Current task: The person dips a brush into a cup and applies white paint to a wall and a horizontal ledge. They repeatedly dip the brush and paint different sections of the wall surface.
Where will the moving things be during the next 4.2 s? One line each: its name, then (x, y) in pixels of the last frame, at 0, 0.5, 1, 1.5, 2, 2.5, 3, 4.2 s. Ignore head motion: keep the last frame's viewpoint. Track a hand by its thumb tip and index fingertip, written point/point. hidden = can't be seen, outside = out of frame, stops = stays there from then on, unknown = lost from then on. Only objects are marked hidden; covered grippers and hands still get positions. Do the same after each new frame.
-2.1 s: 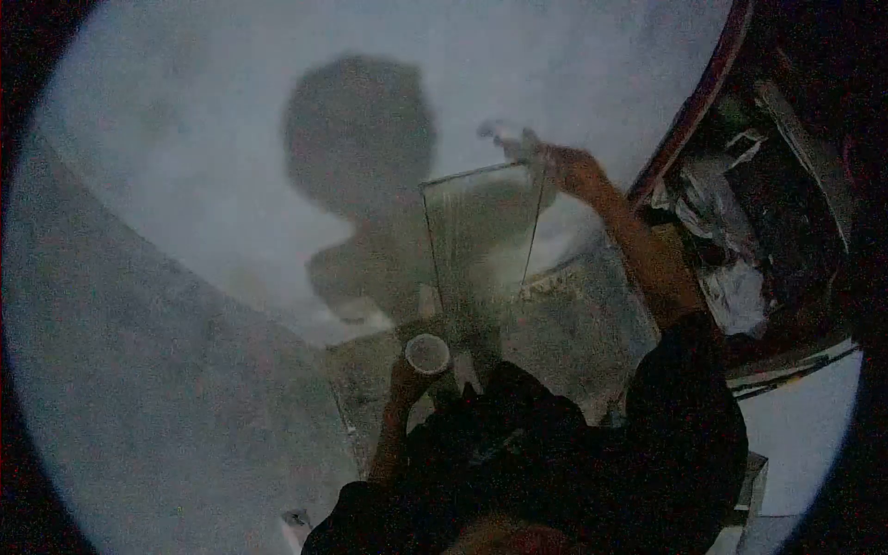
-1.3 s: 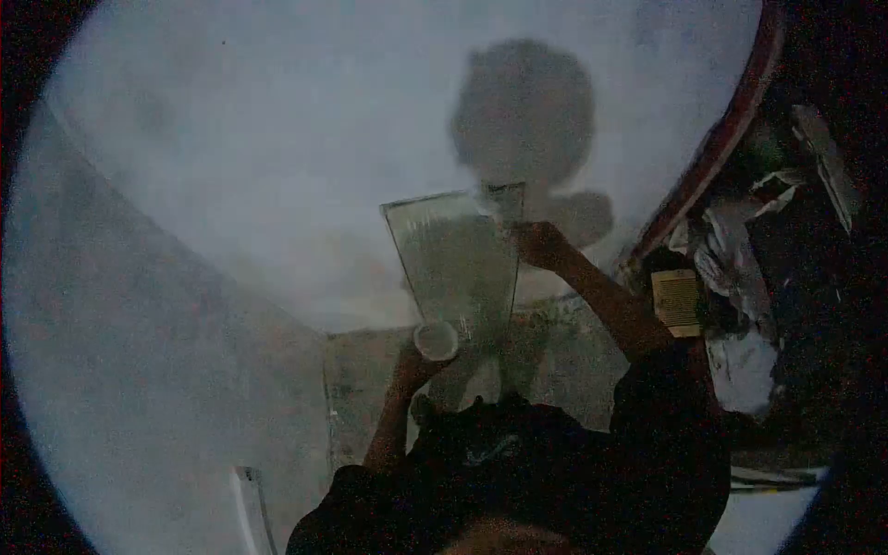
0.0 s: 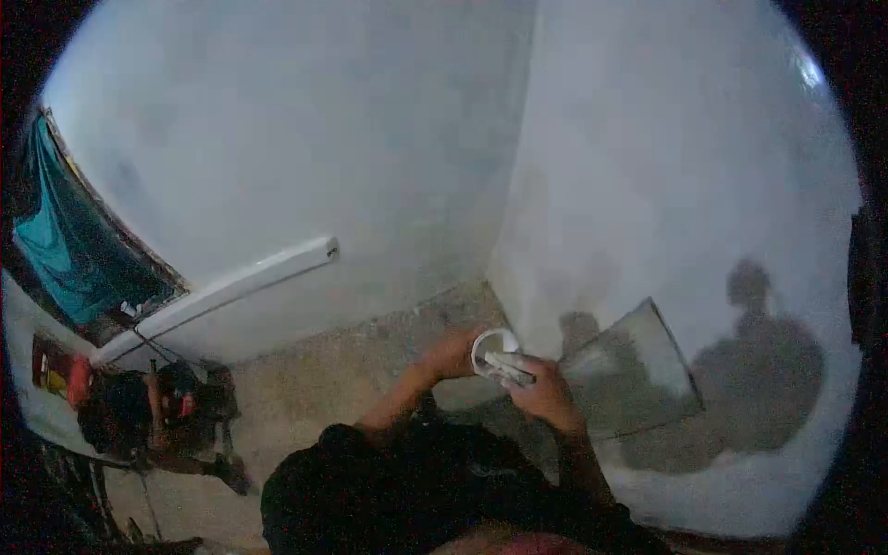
white plastic paint cup: (491, 352) (451, 270) (413, 256) (368, 231) (327, 284) (340, 312) (401, 336) (368, 383)
white paintbrush: (506, 368) (475, 260) (464, 229) (460, 171) outside (389, 78) (478, 186) (451, 261)
left hand: (491, 370)/(495, 329) (455, 287)/(453, 252) (418, 275)/(416, 235) (389, 248)/(376, 220) (332, 296)/(332, 276) (344, 324)/(344, 300) (408, 353)/(406, 325) (374, 404)/(371, 370)
right hand: (506, 379)/(505, 357) (488, 275)/(491, 254) (497, 256)/(505, 214) (483, 189)/(487, 173) outside (404, 106)/(398, 91) (501, 220)/(502, 195) (432, 321)/(443, 289)

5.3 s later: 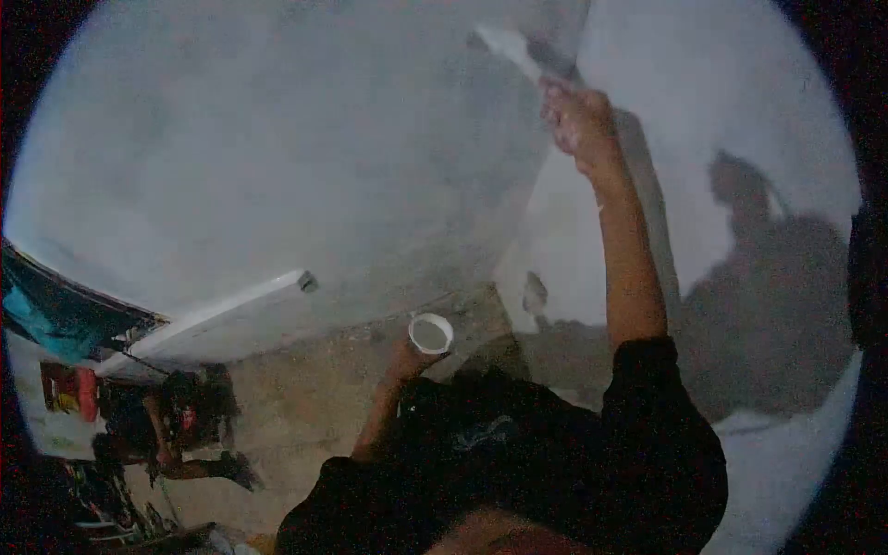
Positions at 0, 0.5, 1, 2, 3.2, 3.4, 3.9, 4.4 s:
white plastic paint cup: (430, 334) (431, 346) (439, 358) (450, 344) (437, 357) (438, 362) (437, 357) (442, 353)
white paintbrush: (530, 65) (514, 173) (535, 195) (530, 230) (547, 220) (533, 248) (585, 145) (557, 187)
left hand: (448, 351)/(424, 320) (448, 363)/(427, 327) (453, 373)/(435, 348) (462, 360)/(443, 333) (450, 373)/(432, 342) (453, 379)/(432, 350) (454, 374)/(434, 343) (457, 366)/(437, 338)
right hand: (546, 84)/(538, 88) (516, 199)/(521, 211) (537, 211)/(537, 219) (532, 238)/(534, 250) (542, 237)/(544, 237) (532, 255)/(531, 259) (596, 170)/(592, 168) (555, 209)/(551, 211)

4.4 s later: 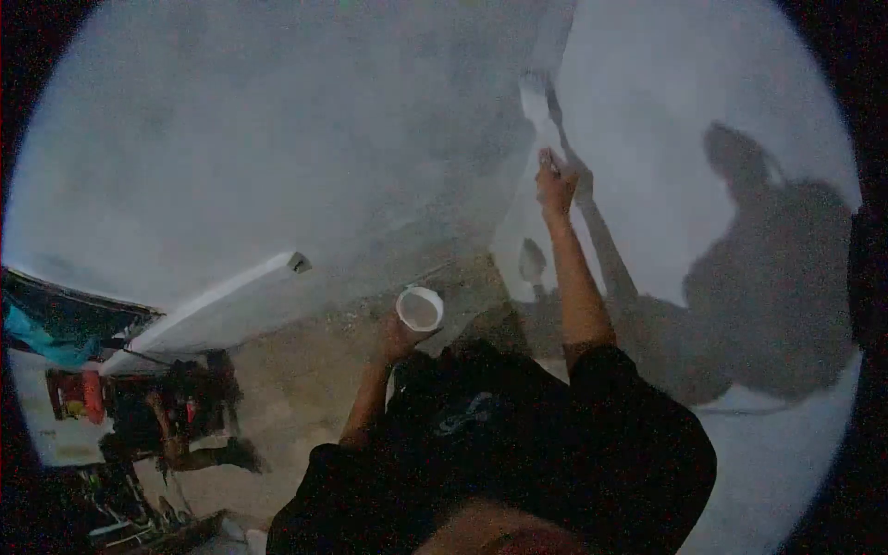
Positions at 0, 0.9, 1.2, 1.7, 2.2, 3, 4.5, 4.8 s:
white plastic paint cup: (419, 309) (418, 318) (418, 305) (414, 320) (420, 323) (437, 346) (383, 457) (377, 463)
white paintbrush: (544, 126) (561, 125) (593, 35) (523, 196) (560, 133) (558, 176) (395, 489) (392, 497)
left hand: (435, 325)/(414, 293) (434, 336)/(409, 306) (436, 323)/(417, 293) (429, 336)/(410, 308) (441, 338)/(424, 308) (447, 368)/(426, 331) (395, 459)/(368, 440) (389, 467)/(361, 449)
right hand: (542, 149)/(539, 153) (566, 137)/(564, 147) (595, 56)/(589, 58) (522, 216)/(527, 214) (562, 153)/(564, 158) (563, 204)/(559, 219) (408, 500)/(414, 488) (405, 508)/(411, 495)

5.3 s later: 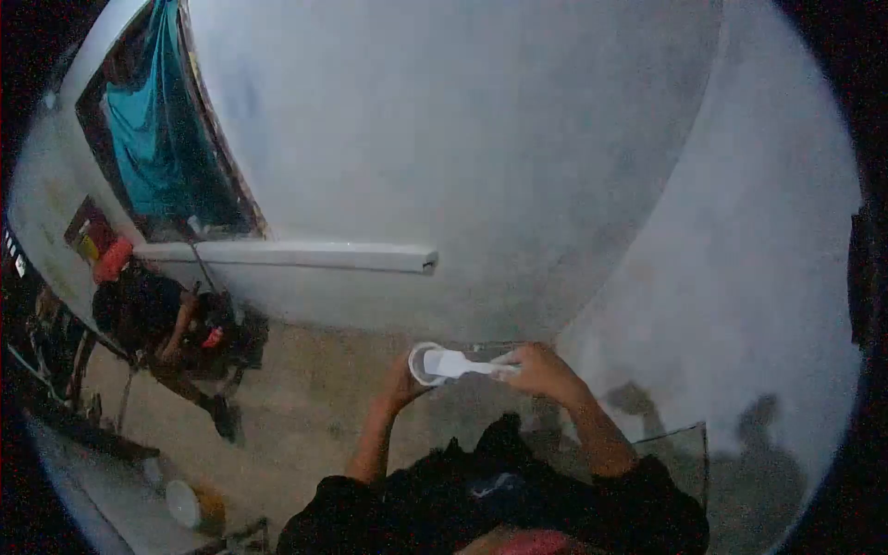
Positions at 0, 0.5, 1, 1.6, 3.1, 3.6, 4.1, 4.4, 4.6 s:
white plastic paint cup: (427, 365) (417, 387) (452, 398) (508, 356) (513, 351) (521, 341) (515, 339) (508, 347) (511, 345)
white paintbrush: (469, 366) (526, 302) (621, 59) (684, 14) (681, 115) (687, 115) (719, 86) (734, 72) (708, 151)
left hand: (441, 374)/(433, 347) (435, 402)/(416, 372) (469, 409)/(454, 380) (517, 373)/(505, 344) (518, 366)/(515, 336) (526, 355)/(523, 324) (522, 355)/(515, 323) stops
right hand: (497, 374)/(494, 363) (565, 319)/(569, 306) (658, 66)/(646, 51) (684, 38)/(690, 32) (700, 165)/(702, 150) (709, 126)/(714, 116) unknown

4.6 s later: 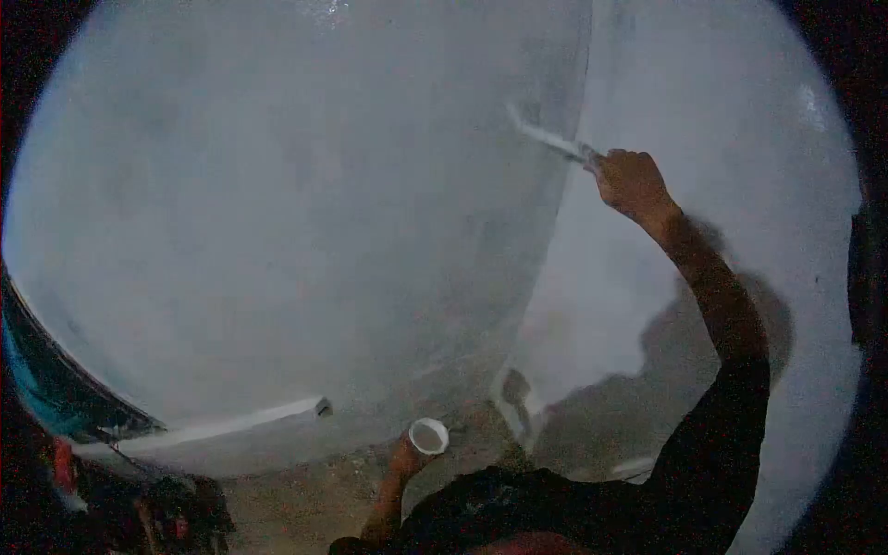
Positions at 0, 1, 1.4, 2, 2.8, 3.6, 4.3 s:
white plastic paint cup: (427, 437) (424, 426) (432, 426) (426, 433) (434, 422) (437, 420) (431, 429)
white paintbrush: (555, 142) (530, 100) (549, 115) (569, 108) (591, 100) (522, 274) hidden
left hand: (441, 448)/(421, 418) (439, 442)/(420, 413) (445, 441)/(426, 412) (443, 444)/(421, 419) (451, 436)/(435, 410) (450, 432)/(431, 402) (449, 438)/(427, 416)
right hand: (603, 166)/(601, 153) (568, 132)/(577, 130) (594, 124)/(583, 106) (610, 25)/(613, 18) (616, 103)/(616, 92) (542, 296)/(544, 286) outside

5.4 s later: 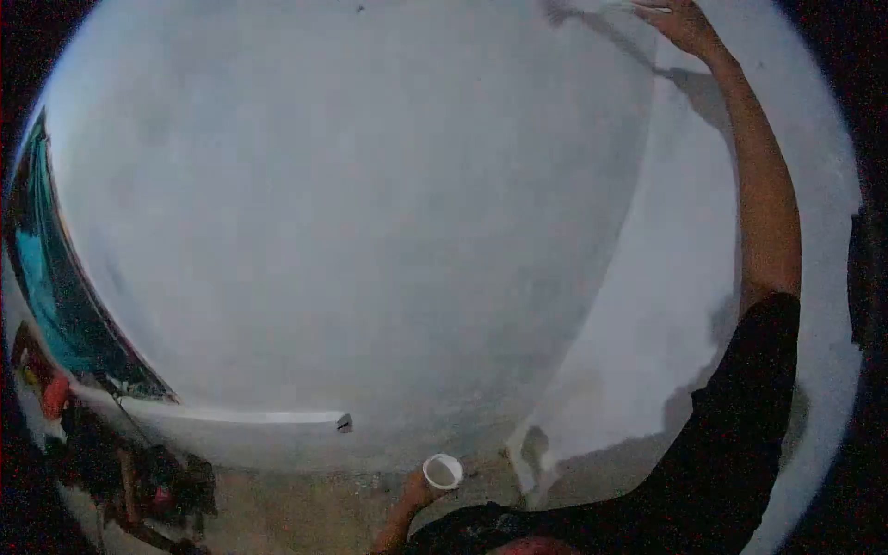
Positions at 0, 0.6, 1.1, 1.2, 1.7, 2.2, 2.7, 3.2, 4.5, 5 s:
white plastic paint cup: (443, 472) hidden hidden hidden hidden hidden (254, 498) (280, 490) (364, 525) (384, 505)
white paintbrush: (617, 4) hidden hidden hidden (641, 15) (558, 102) (436, 242) (348, 349) (352, 539) (406, 510)
right hand: (637, 18)/(645, 12) outside outside outside (635, 15)/(657, 32) (116, 49)/(133, 28) (122, 68)/(155, 34) (355, 395)/(372, 391) (351, 547)/(354, 531) (411, 515)/(416, 505)

